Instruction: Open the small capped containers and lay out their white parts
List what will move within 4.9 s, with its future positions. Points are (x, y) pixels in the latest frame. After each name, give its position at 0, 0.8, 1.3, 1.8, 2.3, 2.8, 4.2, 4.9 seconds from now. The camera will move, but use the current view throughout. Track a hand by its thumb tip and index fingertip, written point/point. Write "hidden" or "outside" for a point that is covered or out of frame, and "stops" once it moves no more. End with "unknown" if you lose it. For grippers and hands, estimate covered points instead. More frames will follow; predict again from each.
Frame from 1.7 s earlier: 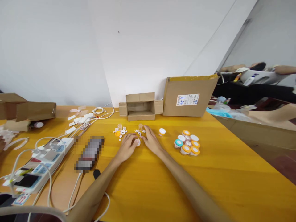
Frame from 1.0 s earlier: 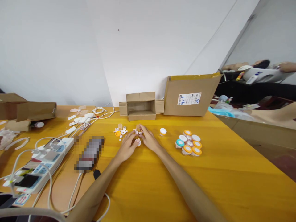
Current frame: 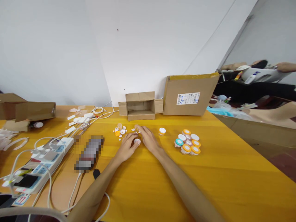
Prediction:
round white lid: (137, 142) (137, 142) (137, 143) (138, 143) (139, 142) (145, 138) (145, 136) (142, 134)
left hand: (139, 141)/(141, 137) (138, 141)/(140, 139) (139, 147)/(139, 144) stops
right hand: (143, 136)/(133, 127) (140, 137)/(136, 137) (141, 134)/(137, 136) (137, 146)/(139, 145) (138, 143)/(138, 144) (146, 139)/(143, 140) (144, 141)/(142, 144) (145, 139)/(141, 140)

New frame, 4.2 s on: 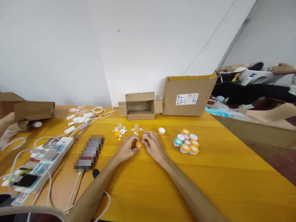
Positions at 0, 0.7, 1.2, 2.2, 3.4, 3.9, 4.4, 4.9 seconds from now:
left hand: (137, 148)/(139, 143) (138, 147)/(139, 143) (139, 146)/(140, 142) (142, 148)/(141, 145) (142, 151)/(143, 146) (143, 151)/(146, 144) (142, 151)/(143, 147) (138, 146)/(140, 141)
right hand: (144, 141)/(141, 143) (144, 139)/(141, 139) (141, 145)/(136, 148) (142, 145)/(138, 149) (143, 147)/(135, 146) (144, 148)/(138, 151) (143, 147)/(138, 149) (142, 141)/(140, 144)

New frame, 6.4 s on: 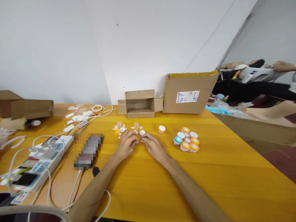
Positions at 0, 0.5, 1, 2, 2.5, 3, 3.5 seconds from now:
small white plastic part: (137, 141) (139, 140) (140, 141) stops
left hand: (136, 141)/(138, 143) (139, 139)/(139, 142) (138, 140)/(141, 142) (136, 138)/(136, 141) (135, 138)/(137, 141) (134, 139)/(138, 142) (133, 140)/(139, 137)
right hand: (144, 141)/(138, 143) (138, 143)/(136, 142) (139, 141)/(136, 140) (142, 139)/(139, 137) (143, 139)/(140, 138) (143, 140)/(139, 140) (142, 140)/(138, 140)

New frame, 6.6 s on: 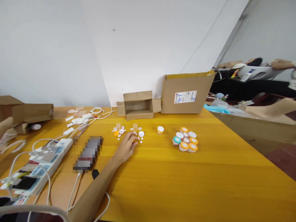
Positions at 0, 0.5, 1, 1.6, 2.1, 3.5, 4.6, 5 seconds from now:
orange container cap: (135, 141) (135, 140) (135, 141) (133, 138) (134, 137) hidden (133, 134) hidden
left hand: (134, 142)/(139, 141) (135, 142)/(139, 141) (134, 142)/(139, 140) (133, 140)/(133, 139) (135, 142)/(135, 137) (133, 124)/(135, 125) (132, 125)/(134, 124) (142, 135)/(139, 123)

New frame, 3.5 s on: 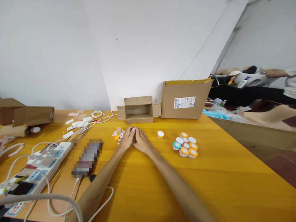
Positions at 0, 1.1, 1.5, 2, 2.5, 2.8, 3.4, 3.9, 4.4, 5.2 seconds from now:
small container with white and orange cap: (160, 134) (160, 134) (160, 134) (156, 136) (152, 144) (150, 147) (150, 147) (146, 153) (145, 152) (143, 151)
left hand: (134, 128)/(136, 129) (133, 129)/(135, 128) (142, 140)/(140, 128) (144, 142)/(144, 130) (139, 138)/(142, 133) (137, 137)/(141, 133) (136, 139)/(141, 131) (144, 154)/(149, 151) (144, 153)/(148, 150) (144, 156)/(145, 150)
right hand: (131, 141)/(131, 127) (132, 144)/(136, 127) (148, 146)/(147, 133) (154, 141)/(152, 132) (149, 149)/(148, 139) (147, 153)/(144, 142) (147, 150)/(148, 148) (145, 155)/(144, 154) (143, 155)/(143, 154) (145, 152)/(139, 148)

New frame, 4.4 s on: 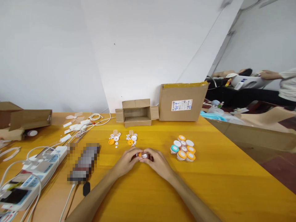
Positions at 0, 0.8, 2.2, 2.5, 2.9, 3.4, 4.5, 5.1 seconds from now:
right hand: (141, 158)/(141, 157) (143, 155)/(137, 151) (142, 156)/(137, 152) (143, 156)/(137, 152) (143, 156)/(139, 151) (142, 153)/(140, 155) (142, 153)/(140, 152) (140, 155)/(140, 150)

